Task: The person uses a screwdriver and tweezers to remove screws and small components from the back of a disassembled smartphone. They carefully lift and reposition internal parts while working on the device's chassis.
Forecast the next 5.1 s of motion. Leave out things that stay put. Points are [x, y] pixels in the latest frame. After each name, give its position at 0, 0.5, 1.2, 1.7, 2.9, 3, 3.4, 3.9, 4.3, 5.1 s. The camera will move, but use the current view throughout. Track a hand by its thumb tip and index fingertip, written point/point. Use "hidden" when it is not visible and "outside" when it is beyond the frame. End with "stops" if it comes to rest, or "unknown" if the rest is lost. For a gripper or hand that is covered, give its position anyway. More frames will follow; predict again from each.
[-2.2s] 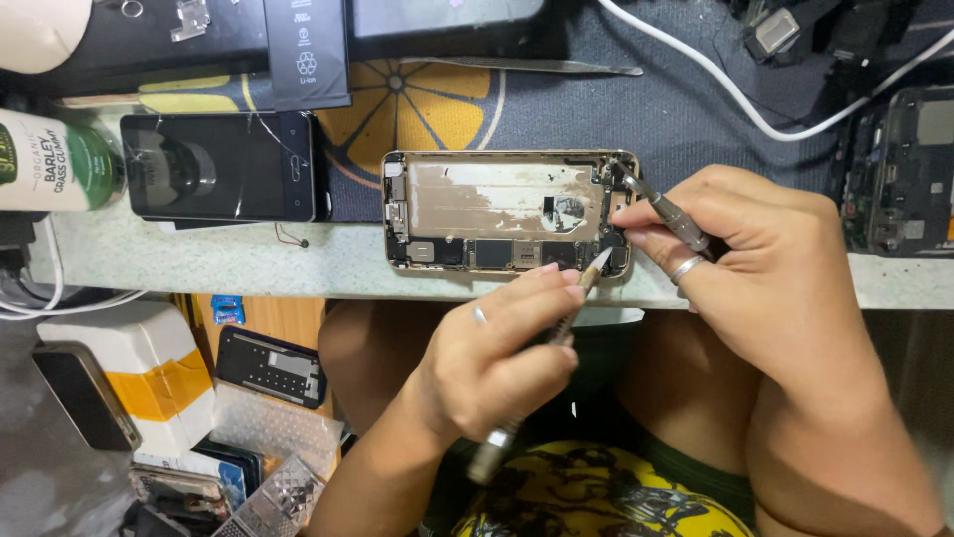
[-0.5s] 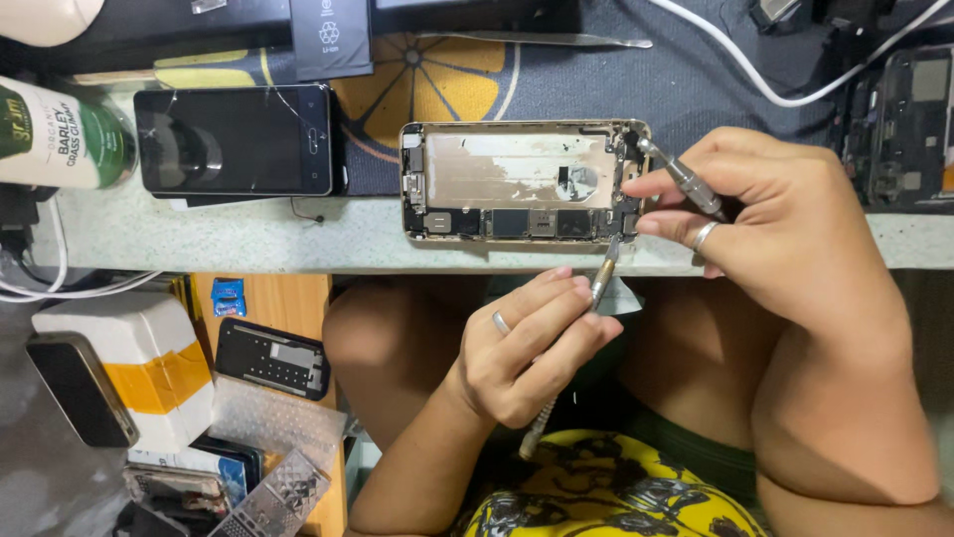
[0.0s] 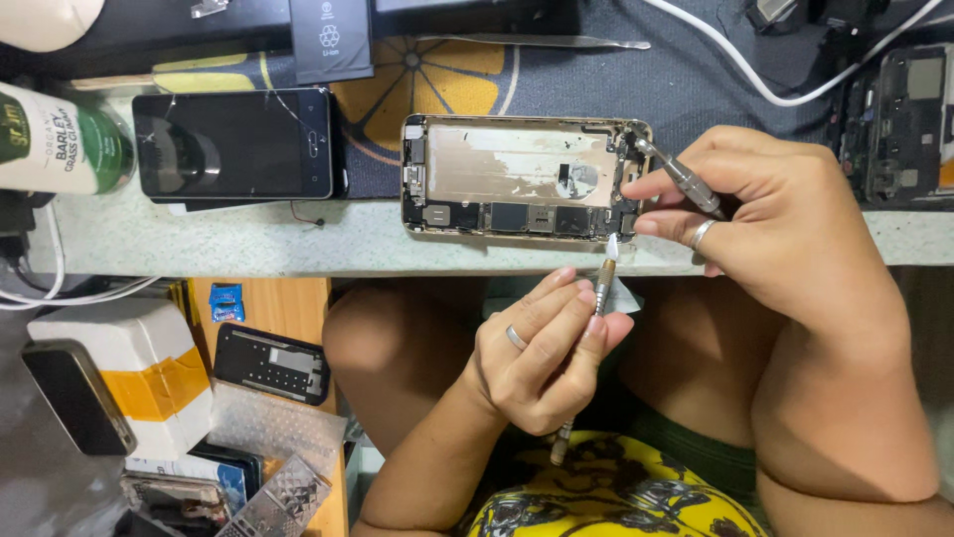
gold opened smartphone chassis: [526, 179] [525, 180] [527, 179] [523, 179] [521, 187] [520, 185] [527, 180] [528, 176] [569, 191] [563, 208]
metal craft knife: [586, 351] [547, 352] [556, 350] [562, 343] [578, 358] [589, 356] [582, 354] [494, 266] [576, 307] [474, 247]
precision screwdriver with red cap: [698, 191] [698, 196] [699, 198] [696, 197] [692, 200] [692, 199] [702, 195] [706, 208] [693, 187] [651, 196]
left hand: [625, 313]/[596, 321] [601, 313]/[569, 309] [607, 311]/[582, 304] [610, 317]/[580, 318] [617, 312]/[593, 314] [622, 317]/[592, 334] [614, 325]/[588, 335] [503, 255]/[521, 207] [601, 285]/[611, 241] [497, 231]/[496, 195]
right hand: [647, 222]/[638, 184] [650, 226]/[642, 185] [653, 223]/[647, 193] [659, 226]/[642, 190] [651, 225]/[641, 190] [661, 219]/[642, 189] [660, 219]/[646, 185] [637, 243]/[653, 194] [648, 174]/[659, 154] [582, 217]/[643, 143]

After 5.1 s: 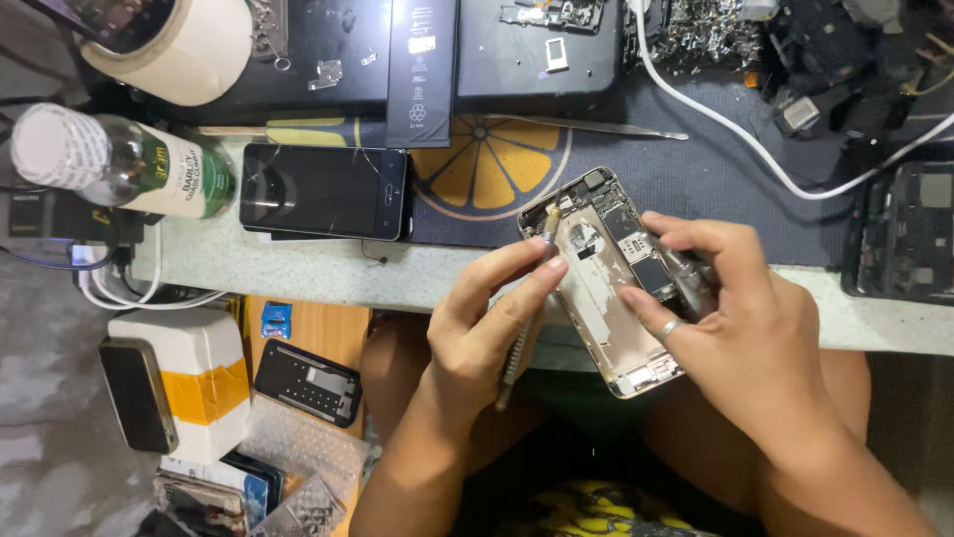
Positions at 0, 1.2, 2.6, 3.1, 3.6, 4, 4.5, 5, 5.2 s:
gold opened smartphone chassis: [608, 280] [604, 281] [644, 262] [640, 264] [640, 266] [639, 264] [637, 263] [628, 266] [627, 265]
metal craft knife: [529, 303] [538, 295] [533, 299] [524, 308] [516, 310] [519, 307] [503, 299] stops
precision screwdriver with red cap: [686, 280] [693, 278] [716, 235] [709, 233] [711, 235] [711, 232] [699, 230] [604, 197] [613, 198]
left hand: [549, 291]/[556, 263] [561, 280]/[560, 253] [544, 298]/[545, 281] [540, 289]/[542, 268] [540, 281]/[536, 271] [539, 285]/[538, 269] [532, 277]/[526, 265] [536, 282]/[526, 274] [536, 286]/[522, 276]
right hand: [623, 289]/[682, 236] [629, 287]/[686, 234] [671, 249]/[689, 199] [667, 252]/[684, 200] [666, 255]/[683, 206] [665, 252]/[683, 202] [652, 254]/[661, 199] [573, 212]/[578, 183] [578, 210]/[578, 180]

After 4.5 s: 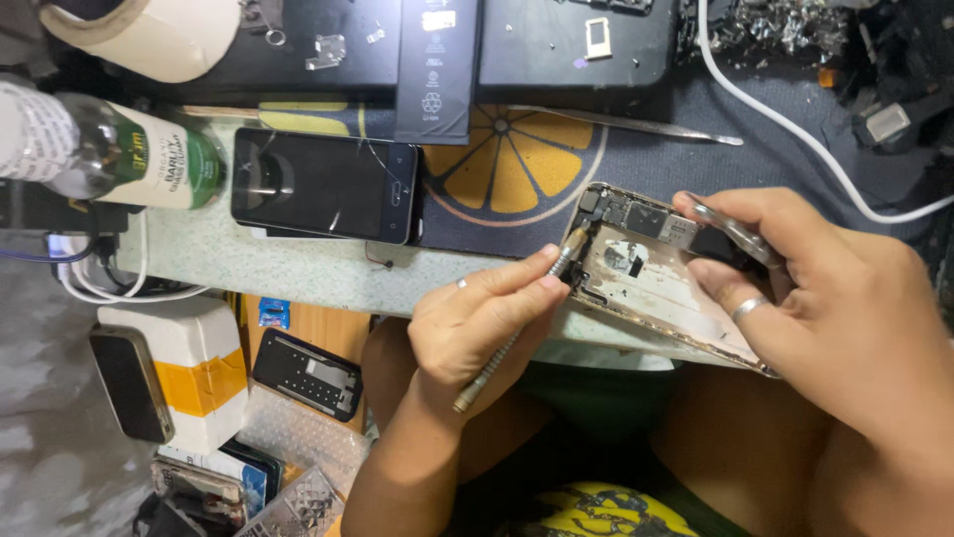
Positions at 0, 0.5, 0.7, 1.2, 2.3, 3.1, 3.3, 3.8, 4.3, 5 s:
metal craft knife: [526, 316] [533, 315] [531, 321] [533, 322] [548, 323] [550, 323] [547, 326] [547, 326] [547, 327] [535, 340]
precision screwdriver with red cap: [753, 245] [647, 204] [658, 206] [658, 208] [701, 167] [743, 255] [742, 252] [742, 240] [752, 237] [756, 235]
left hand: [559, 291]/[555, 280] [563, 297]/[554, 291] [563, 302]/[550, 293] [564, 310]/[553, 294] [567, 301]/[569, 285] [570, 303]/[564, 290] [572, 301]/[563, 290] [569, 306]/[564, 292] [566, 300]/[563, 293] [563, 315]/[557, 308]
right hand: [693, 267]/[710, 207] [609, 218]/[618, 187] [615, 217]/[618, 183] [613, 220]/[623, 196] [665, 201]/[639, 172] [686, 258]/[716, 223] [691, 265]/[723, 220] [688, 259]/[721, 213] [690, 268]/[719, 222] [692, 268]/[715, 218]

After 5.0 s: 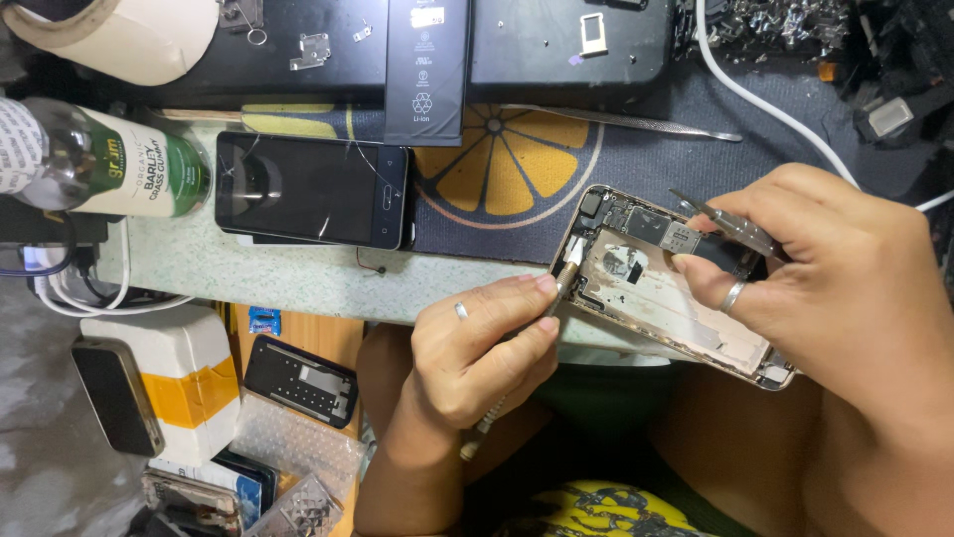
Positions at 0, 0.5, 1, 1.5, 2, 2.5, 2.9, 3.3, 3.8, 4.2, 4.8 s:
gold opened smartphone chassis: [680, 285] [674, 282] [659, 302] [657, 297] [669, 292] [689, 285] [690, 288] [692, 288] [690, 291] [691, 292] [673, 315]
metal craft knife: [526, 346] [525, 340] [531, 343] [531, 341] [534, 343] [540, 335] [535, 329] [535, 308] [534, 236] [550, 212] [566, 198]
precision screwdriver with red cap: [748, 234] [743, 239] [646, 229] [649, 217] [666, 203] [666, 168] [663, 161] [667, 159] [665, 171] [660, 184] [680, 168]
left hand: [555, 319]/[548, 314] [553, 310]/[545, 304] [561, 321]/[553, 308] [560, 325]/[550, 308] [564, 320]/[554, 309] [562, 303]/[560, 297] [559, 298]/[556, 293] [544, 295]/[554, 257] [549, 272]/[560, 214] [573, 235]/[572, 203] [576, 217]/[583, 193]
right hand: [685, 268]/[707, 217] [679, 264]/[703, 217] [605, 238]/[607, 189] [602, 225]/[617, 188] [609, 212]/[613, 179] [615, 208]/[619, 180] [608, 209]/[613, 188] [608, 207]/[612, 192] [613, 211]/[625, 175] [619, 205]/[631, 177] [636, 203]/[641, 184]

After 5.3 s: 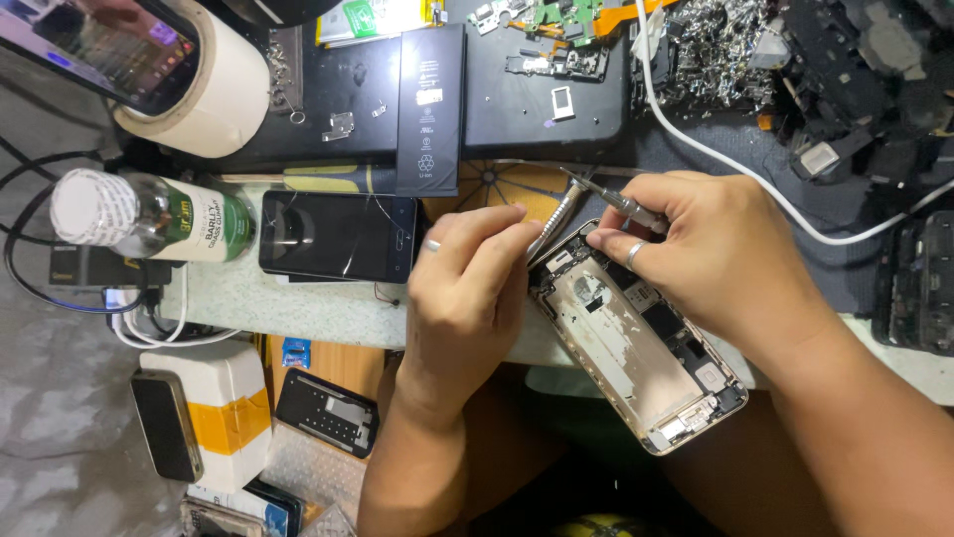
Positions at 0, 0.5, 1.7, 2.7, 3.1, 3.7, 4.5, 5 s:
precision screwdriver with red cap: [641, 213] [633, 218] [528, 203] [560, 228] [564, 229] [564, 228] [565, 224] [572, 228]
left hand: [527, 243]/[538, 215] [548, 228]/[563, 179] [566, 240]/[493, 173] [577, 243]/[547, 208] [577, 244]/[550, 215] [578, 244]/[552, 214] [582, 244]/[562, 216] [579, 246]/[580, 222]
right hand: [604, 240]/[614, 223] [601, 246]/[608, 218] [596, 243]/[595, 215] stops

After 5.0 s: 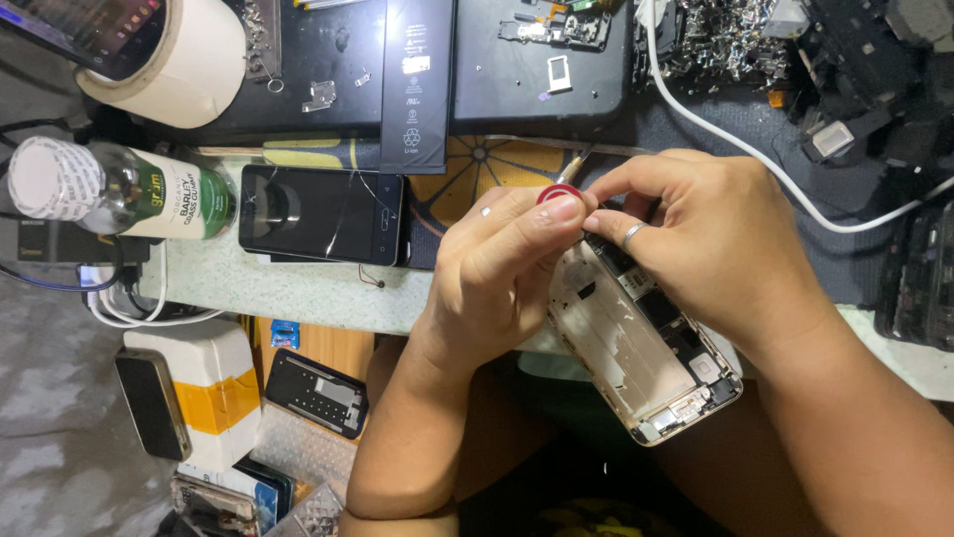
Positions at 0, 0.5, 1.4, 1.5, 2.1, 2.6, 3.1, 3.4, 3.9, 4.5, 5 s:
precision screwdriver with red cap: [565, 204] [564, 200] hidden hidden hidden hidden hidden [526, 208] [523, 208] [468, 186] [473, 193]
left hand: [574, 225]/[572, 197] [588, 231]/[573, 204] [585, 228]/[567, 208] [582, 230]/[563, 204] [582, 230]/[565, 202] [576, 222]/[565, 198] [576, 223]/[542, 189] [556, 217]/[483, 166] [549, 212]/[467, 165] [507, 203]/[393, 158] [509, 205]/[400, 165]

